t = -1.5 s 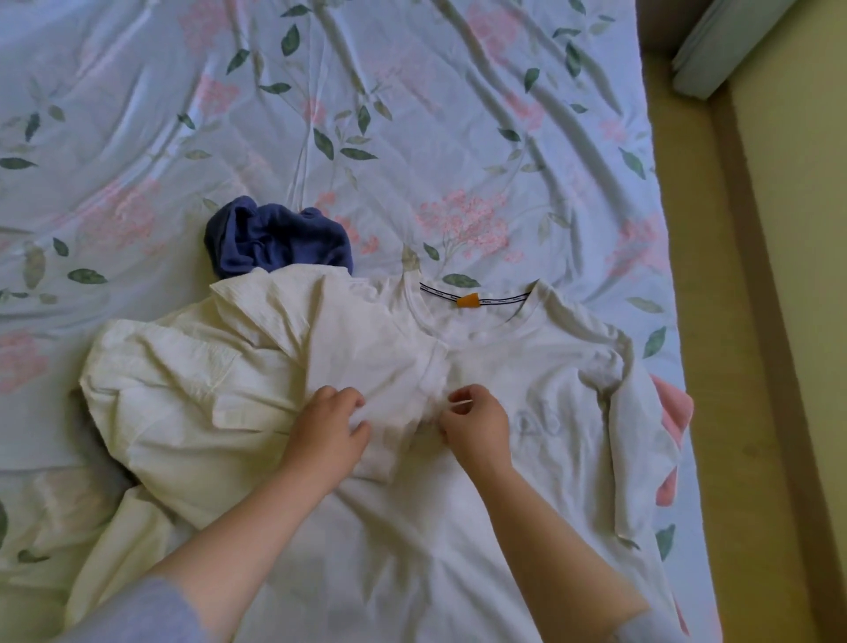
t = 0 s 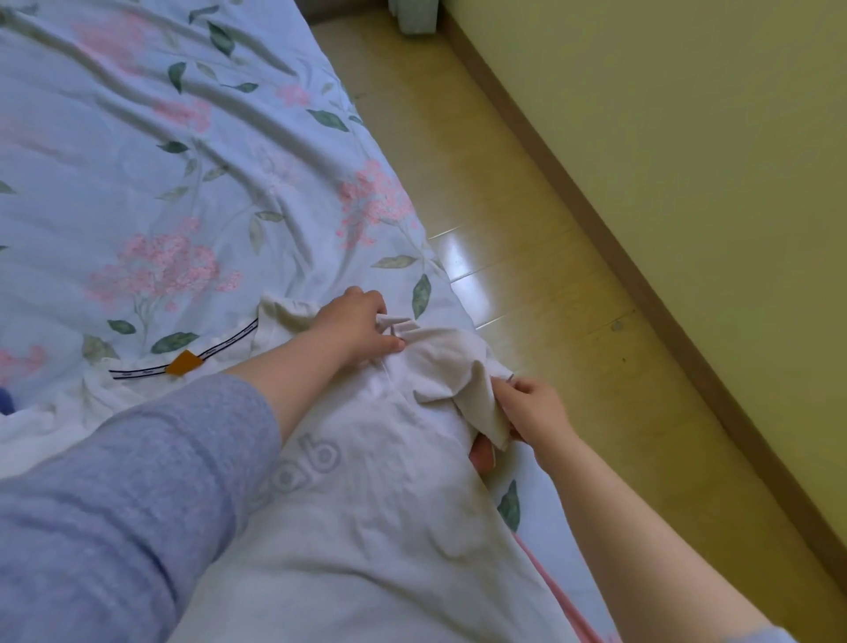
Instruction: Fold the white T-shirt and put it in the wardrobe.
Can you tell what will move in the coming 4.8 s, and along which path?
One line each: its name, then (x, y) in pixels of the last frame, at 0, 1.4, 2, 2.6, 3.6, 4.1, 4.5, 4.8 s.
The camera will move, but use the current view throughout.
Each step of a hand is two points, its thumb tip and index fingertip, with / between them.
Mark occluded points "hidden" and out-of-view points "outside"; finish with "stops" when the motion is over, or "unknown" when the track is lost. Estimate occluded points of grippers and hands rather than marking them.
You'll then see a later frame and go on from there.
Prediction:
white T-shirt: (351, 510) (340, 477) (371, 484) (347, 502) (274, 562) (274, 546) (262, 529) (256, 516)
left hand: (402, 340)/(383, 312) (339, 280)/(341, 277) (428, 294)/(417, 282) (418, 251)/(430, 248) (279, 399)/(263, 414) (297, 430)/(270, 450) (274, 411)/(249, 433) (182, 399)/(175, 379)
right hand: (484, 380)/(503, 405) (527, 392)/(544, 388) (514, 406)/(532, 412) (542, 371)/(547, 360) (392, 429)/(388, 394) (332, 351)/(306, 339) (352, 294)/(348, 293) (309, 348)/(278, 285)

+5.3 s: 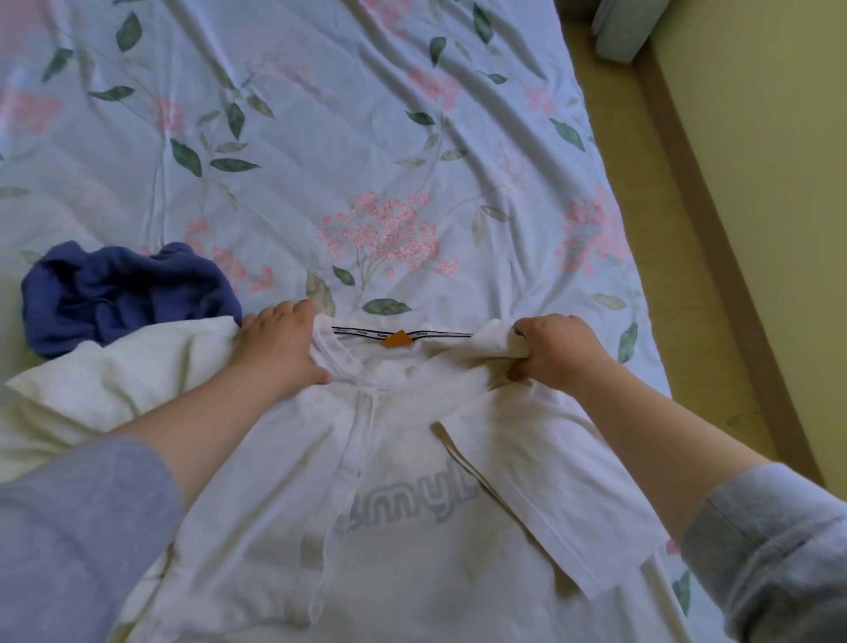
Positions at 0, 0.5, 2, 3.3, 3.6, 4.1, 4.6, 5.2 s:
white T-shirt: (404, 504) (413, 533) outside outside outside outside outside outside
left hand: (331, 372)/(309, 318) (306, 322)/(286, 330) outside outside outside outside outside outside/(332, 642)
right hand: (513, 370)/(524, 345) (560, 352)/(575, 350) outside outside outside outside outside/(618, 592) (602, 608)/(629, 617)

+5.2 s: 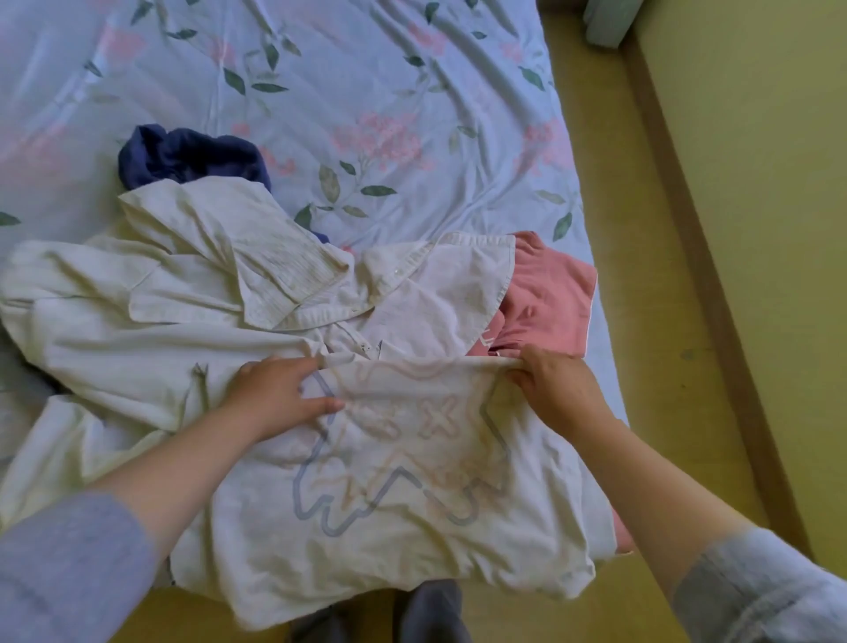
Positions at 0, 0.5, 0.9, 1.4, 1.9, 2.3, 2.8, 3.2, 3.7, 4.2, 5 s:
white T-shirt: (404, 471) (419, 386) (418, 385) (402, 384) (402, 366) (424, 396) (444, 408) (481, 393) (486, 384) (444, 372) (342, 386)
left hand: (344, 403)/(325, 381) (354, 266)/(317, 250) (389, 306)/(373, 272) (405, 393)/(388, 336) (492, 372)/(489, 330) (519, 351)/(512, 335) (564, 371)/(571, 350) (562, 331)/(570, 338) (571, 304)/(570, 315) (550, 280)/(551, 285) (394, 221)/(417, 223)
right hand: (512, 365)/(529, 370) (535, 245)/(564, 251) (528, 307)/(542, 279) (556, 410)/(567, 404) (569, 421)/(579, 422) (581, 444)/(583, 437) (611, 485)/(607, 491) (601, 474)/(607, 469) (612, 476)/(611, 458) (596, 418)/(605, 429) (451, 461)/(458, 454)

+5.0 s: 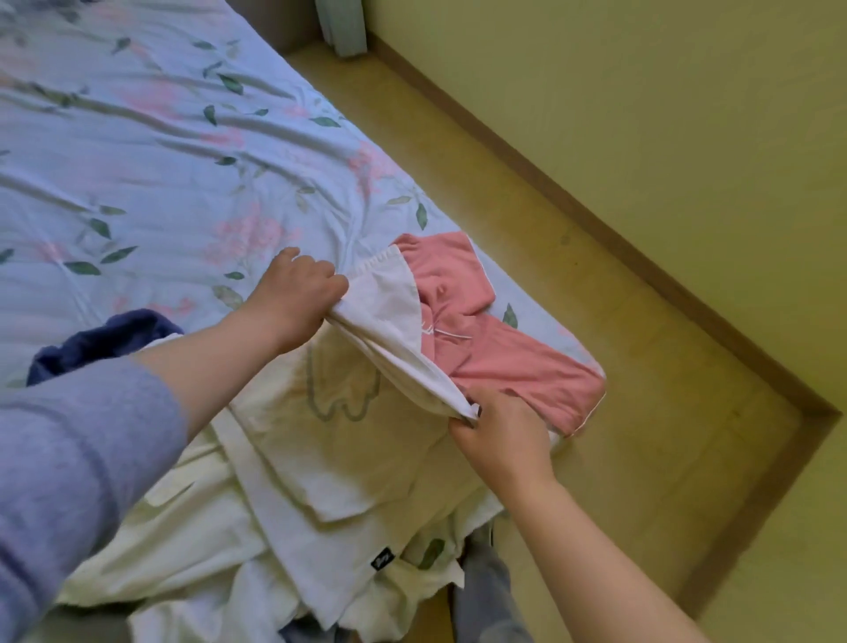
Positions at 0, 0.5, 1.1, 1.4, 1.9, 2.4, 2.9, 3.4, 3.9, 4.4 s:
white T-shirt: (357, 424) (332, 432) (324, 444) (329, 442) (322, 440) (316, 438) (316, 457) (327, 454) (321, 450) (265, 525)
left hand: (312, 295)/(327, 285) (219, 366)/(236, 362) (187, 397)/(193, 397) (205, 412)/(212, 399) (199, 397)/(204, 385) (194, 388)/(192, 374) (254, 442)/(256, 450) (281, 471)/(287, 471) (268, 466)/(264, 467) (135, 533)/(155, 543)
right hand: (458, 415)/(459, 408) (354, 497)/(359, 484) (300, 573)/(301, 575) (296, 552)/(301, 547) (303, 542)/(305, 547) (279, 567)/(278, 569) (352, 441)/(365, 424) (370, 394)/(389, 397) (376, 385)/(382, 394) (388, 439)/(383, 445)

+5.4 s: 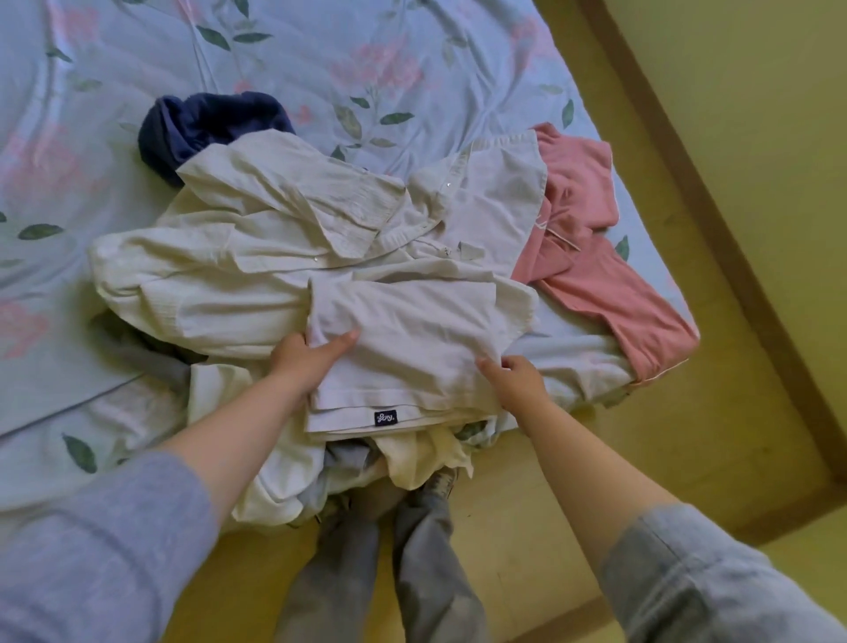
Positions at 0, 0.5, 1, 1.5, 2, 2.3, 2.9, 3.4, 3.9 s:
white T-shirt: (404, 351) (403, 352) (411, 355) (406, 360) (405, 359) (404, 355) outside hidden hidden
left hand: (355, 330)/(320, 344) (322, 385)/(308, 400) (339, 383)/(327, 410) (311, 417)/(302, 437) (339, 327)/(322, 362) (330, 315)/(330, 332) unknown
right hand: (480, 355)/(485, 367) (489, 376)/(488, 382) (498, 376)/(494, 381) (492, 392)/(495, 393) (467, 336)/(480, 350) (476, 335)/(487, 334) outside unknown

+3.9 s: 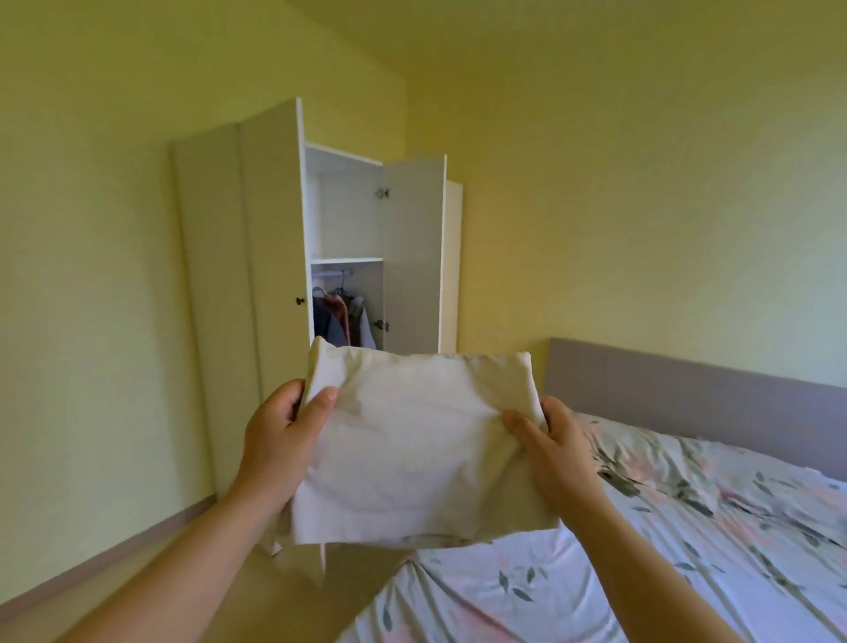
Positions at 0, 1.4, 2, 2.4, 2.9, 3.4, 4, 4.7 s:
white T-shirt: (421, 444) (246, 358) (268, 336) (293, 333) (359, 326) (395, 313) (424, 299) (405, 277)
left hand: (336, 385)/(327, 412) (192, 326)/(186, 340) (228, 307)/(230, 319) (266, 303)/(272, 314) (339, 300)/(339, 309) (376, 291)/(372, 301) (401, 283)/(397, 292) (382, 261)/(381, 268)
right hand: (508, 416)/(517, 425) (298, 338)/(315, 333) (310, 324)/(322, 321) (330, 323)/(345, 320) (389, 315)/(405, 314) (422, 299)/(437, 297) (450, 287)/(456, 282) (425, 266)/(430, 263)

